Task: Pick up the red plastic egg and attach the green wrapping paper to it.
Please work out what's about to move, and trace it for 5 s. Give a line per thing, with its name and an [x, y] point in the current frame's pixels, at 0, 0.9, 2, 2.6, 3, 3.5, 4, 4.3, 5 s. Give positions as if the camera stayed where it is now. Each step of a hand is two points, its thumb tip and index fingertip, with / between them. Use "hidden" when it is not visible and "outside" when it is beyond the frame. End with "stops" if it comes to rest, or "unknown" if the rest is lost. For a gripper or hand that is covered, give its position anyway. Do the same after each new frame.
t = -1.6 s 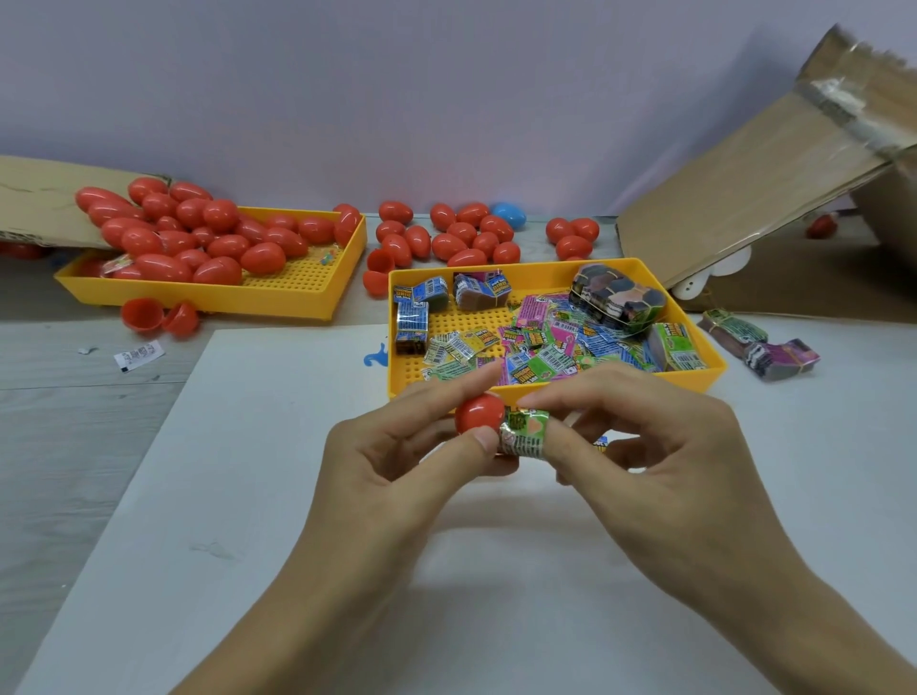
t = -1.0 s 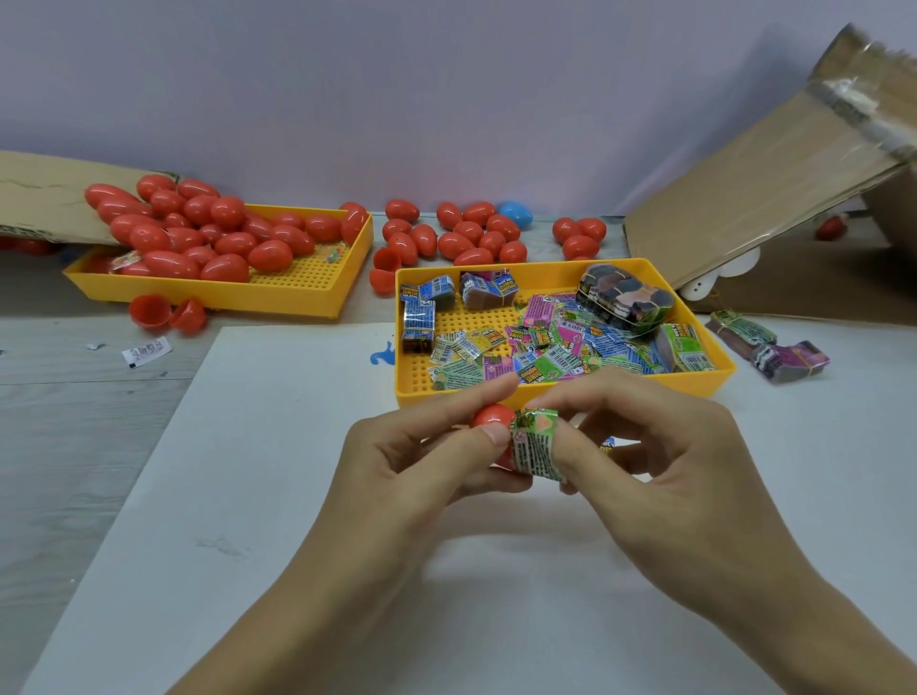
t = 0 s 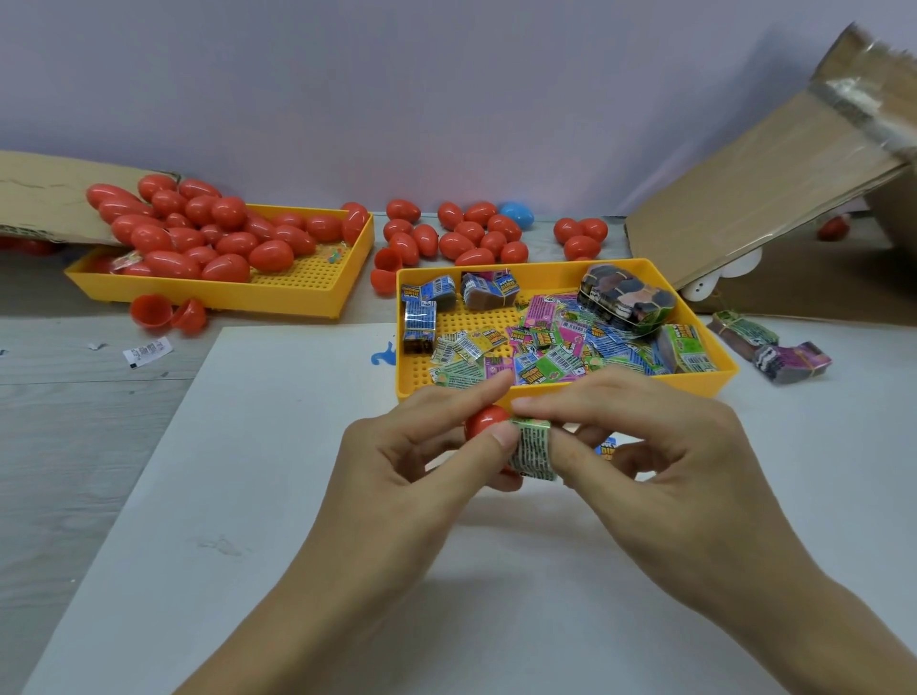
red plastic egg: [496, 431] [502, 401] [541, 413] [516, 424] [495, 421] [519, 411] [532, 407] [519, 408] [514, 402]
green wrapper sleeve: [532, 447] [531, 420] [563, 428] [538, 422] [514, 415] [526, 406] [543, 414] [521, 409] [528, 404]
left hand: [507, 438]/[523, 372] [505, 417]/[507, 341] [531, 449]/[528, 361] [541, 451]/[523, 376] [525, 447]/[523, 379] [542, 448]/[524, 385] [532, 446]/[523, 377] [517, 435]/[517, 384] [521, 443]/[502, 340]
right hand: [539, 431]/[502, 405] [586, 373]/[506, 403] [575, 398]/[513, 398] [573, 382]/[506, 404] [523, 426]/[531, 434] [525, 442]/[542, 389] [559, 420]/[529, 374] [530, 458]/[516, 379] [559, 404]/[518, 385]

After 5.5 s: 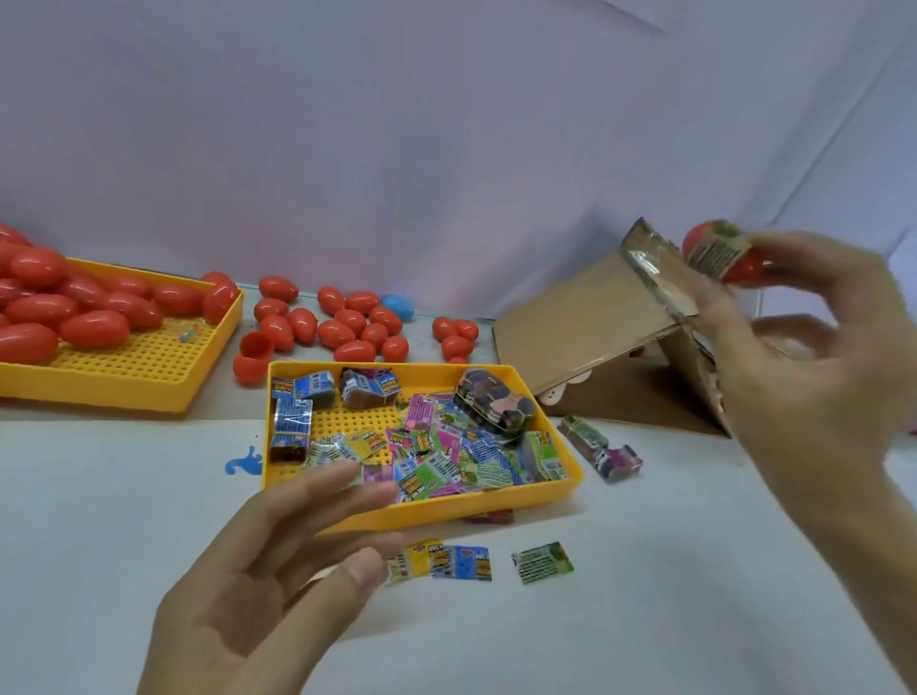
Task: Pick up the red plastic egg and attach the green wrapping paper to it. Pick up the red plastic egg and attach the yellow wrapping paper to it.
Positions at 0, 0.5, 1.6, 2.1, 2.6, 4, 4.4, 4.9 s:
red plastic egg: [96, 330] [96, 330] [339, 362] [439, 576] [433, 578] [415, 563] [390, 580] [400, 578]

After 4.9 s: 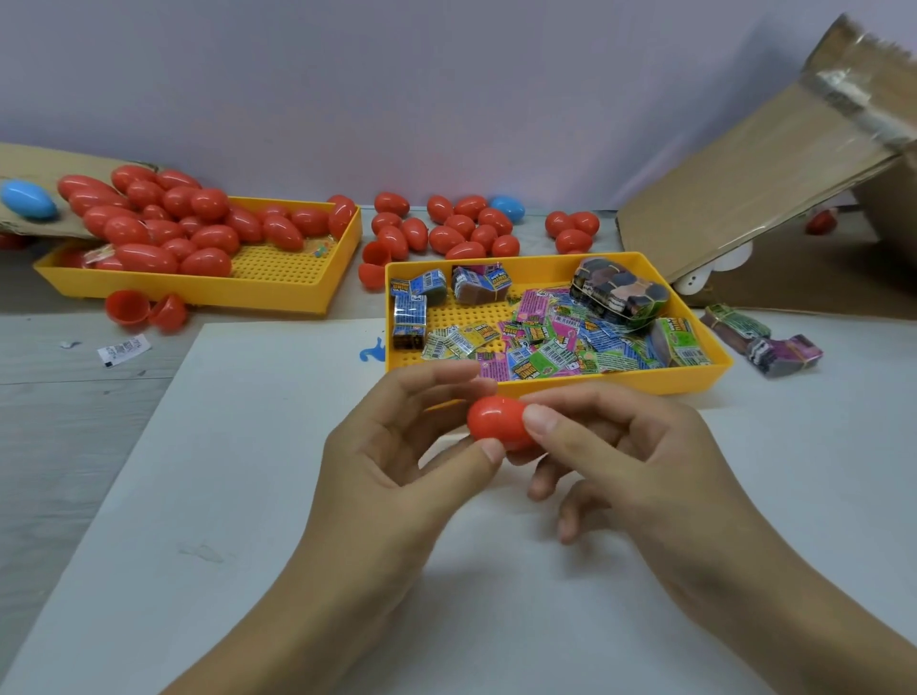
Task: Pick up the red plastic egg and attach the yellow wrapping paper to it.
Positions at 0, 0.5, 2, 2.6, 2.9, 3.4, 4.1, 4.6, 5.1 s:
red plastic egg: [504, 423] [466, 392] [498, 490] [500, 497] [494, 504] [490, 460] [499, 473] [496, 439] [488, 429]
yellow wrapper sleeve: [530, 438] [530, 438] [515, 466] [518, 472] [515, 486] [527, 458] [526, 446] [535, 428] [531, 440]
left hand: [508, 457]/[488, 382] [464, 399]/[458, 377] [499, 430]/[521, 466] [505, 430]/[526, 480] [507, 432]/[531, 485] [494, 428]/[514, 433] [514, 462]/[501, 468] [478, 429]/[504, 383] [468, 414]/[497, 379]
right hand: [538, 424]/[513, 414] [536, 438]/[529, 418] [535, 468]/[498, 399] [544, 469]/[515, 431] [530, 481]/[500, 450] [525, 453]/[530, 472] [540, 435]/[525, 427] [542, 433]/[537, 419] [534, 435]/[531, 425]

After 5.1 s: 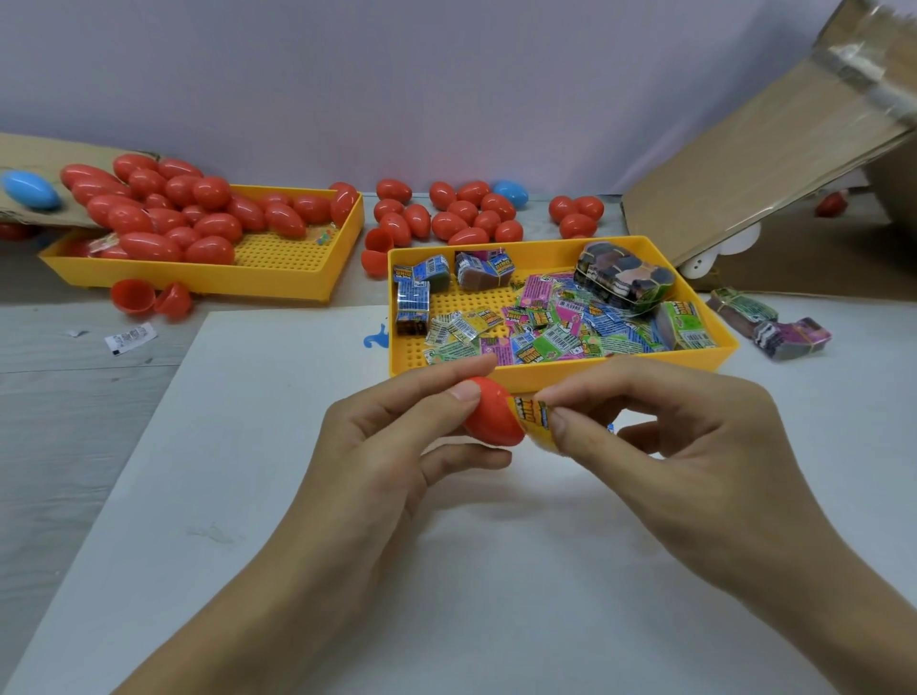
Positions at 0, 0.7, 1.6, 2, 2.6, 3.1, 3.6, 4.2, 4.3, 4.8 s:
red plastic egg: [491, 411] [497, 412] [505, 421] [495, 411] [487, 422] [478, 414] [476, 403] [465, 385] [465, 386] [473, 396]
yellow wrapper sleeve: [534, 418] [547, 428] [556, 421] [542, 438] [517, 469] [484, 477] [461, 472] [476, 482] [481, 490] [479, 538]
left hand: [472, 396]/[500, 362] [471, 391]/[508, 379] [483, 395]/[523, 384] [473, 387]/[514, 375] [479, 392]/[527, 391] [454, 389]/[502, 388] [450, 380]/[503, 374] [434, 367]/[482, 354] [436, 366]/[482, 353] [443, 369]/[491, 361]
right hand: [538, 416]/[534, 406] [567, 416]/[551, 399] [550, 443]/[535, 374] [541, 458]/[525, 380] [527, 467]/[484, 403] [526, 483]/[515, 475] [528, 477]/[495, 465] [466, 557]/[452, 450] [459, 568]/[448, 469] [488, 598]/[514, 575]

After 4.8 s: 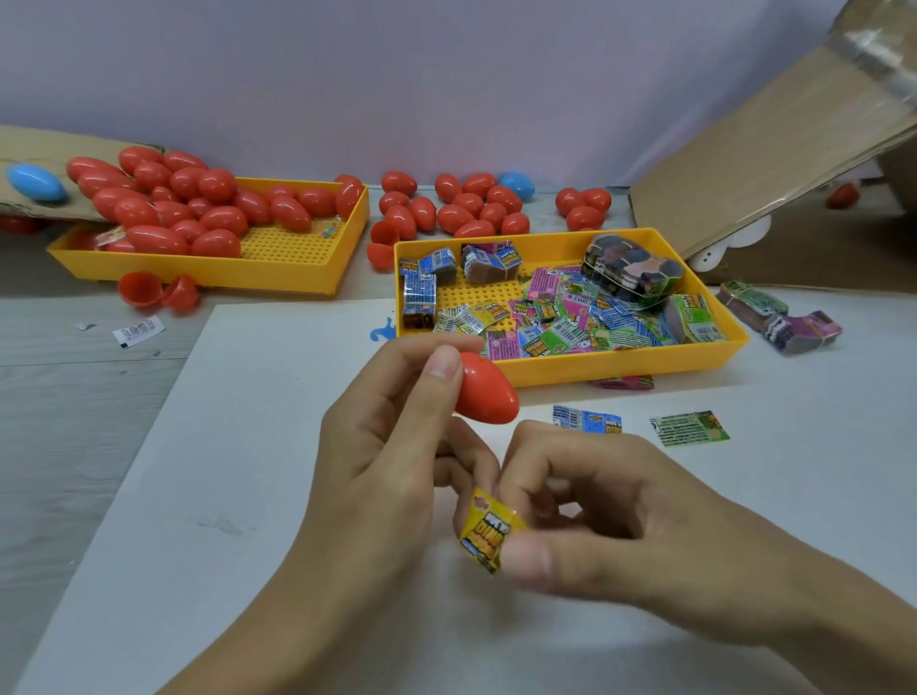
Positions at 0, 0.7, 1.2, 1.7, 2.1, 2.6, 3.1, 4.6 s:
red plastic egg: [483, 388] [503, 385] [514, 394] [511, 394] [490, 395] [514, 404] [537, 405] [547, 402]
yellow wrapper sleeve: [490, 530] [554, 384] [552, 390] [550, 390] [529, 398] [553, 410] [572, 408] [544, 400]
left hand: [453, 362]/[501, 354] [489, 390]/[507, 347] [522, 422]/[518, 363] [533, 435]/[526, 372] [528, 426]/[508, 373] [526, 429]/[513, 345] [544, 426]/[524, 359] [524, 404]/[542, 382]
right hand: [501, 590]/[526, 567] [560, 388]/[546, 397] [560, 410]/[539, 420] [560, 398]/[549, 423] [558, 391]/[543, 417] [577, 387]/[534, 396] [552, 420]/[531, 401] [520, 434]/[540, 371]

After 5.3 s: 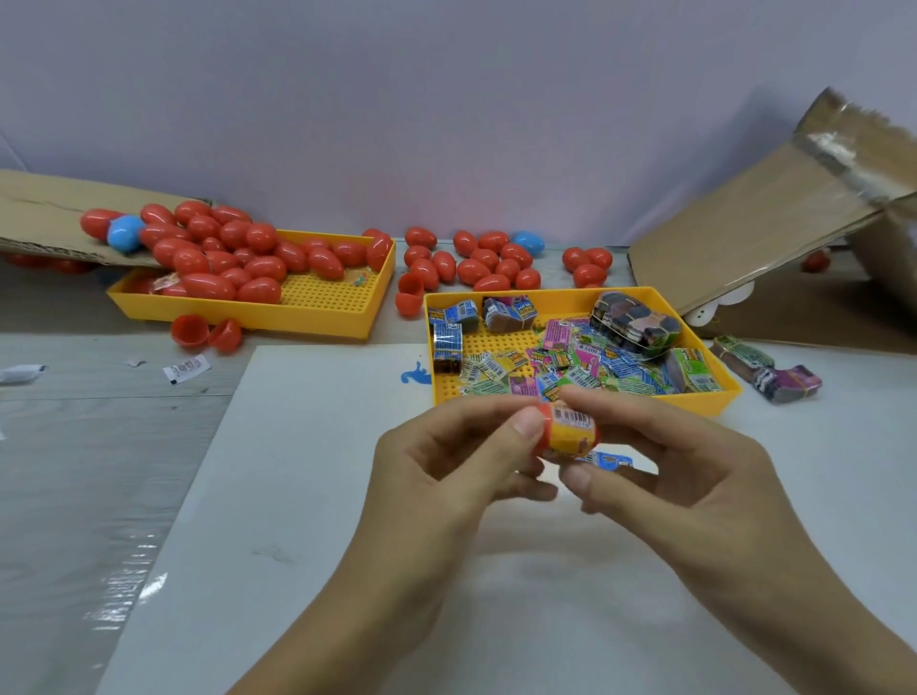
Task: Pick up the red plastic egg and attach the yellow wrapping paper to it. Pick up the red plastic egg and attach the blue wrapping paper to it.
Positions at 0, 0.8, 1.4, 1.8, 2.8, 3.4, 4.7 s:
red plastic egg: [565, 431] outside hidden hidden hidden hidden hidden
yellow wrapper sleeve: [570, 431] outside hidden hidden hidden hidden hidden
red plastic egg: [325, 264] [325, 264] [325, 264] [325, 264] [551, 457] [545, 447] [544, 427]
left hand: [550, 434]/[554, 410] [544, 449]/[503, 357] [442, 369]/[440, 354] [312, 249]/[333, 209] [613, 472]/[592, 380] [540, 412]/[553, 433] [539, 424]/[541, 401]
right hand: [570, 474]/[563, 383] outside [571, 423]/[545, 431] [558, 417]/[538, 429] [589, 414]/[555, 460] [554, 484]/[549, 397] [571, 461]/[564, 400]

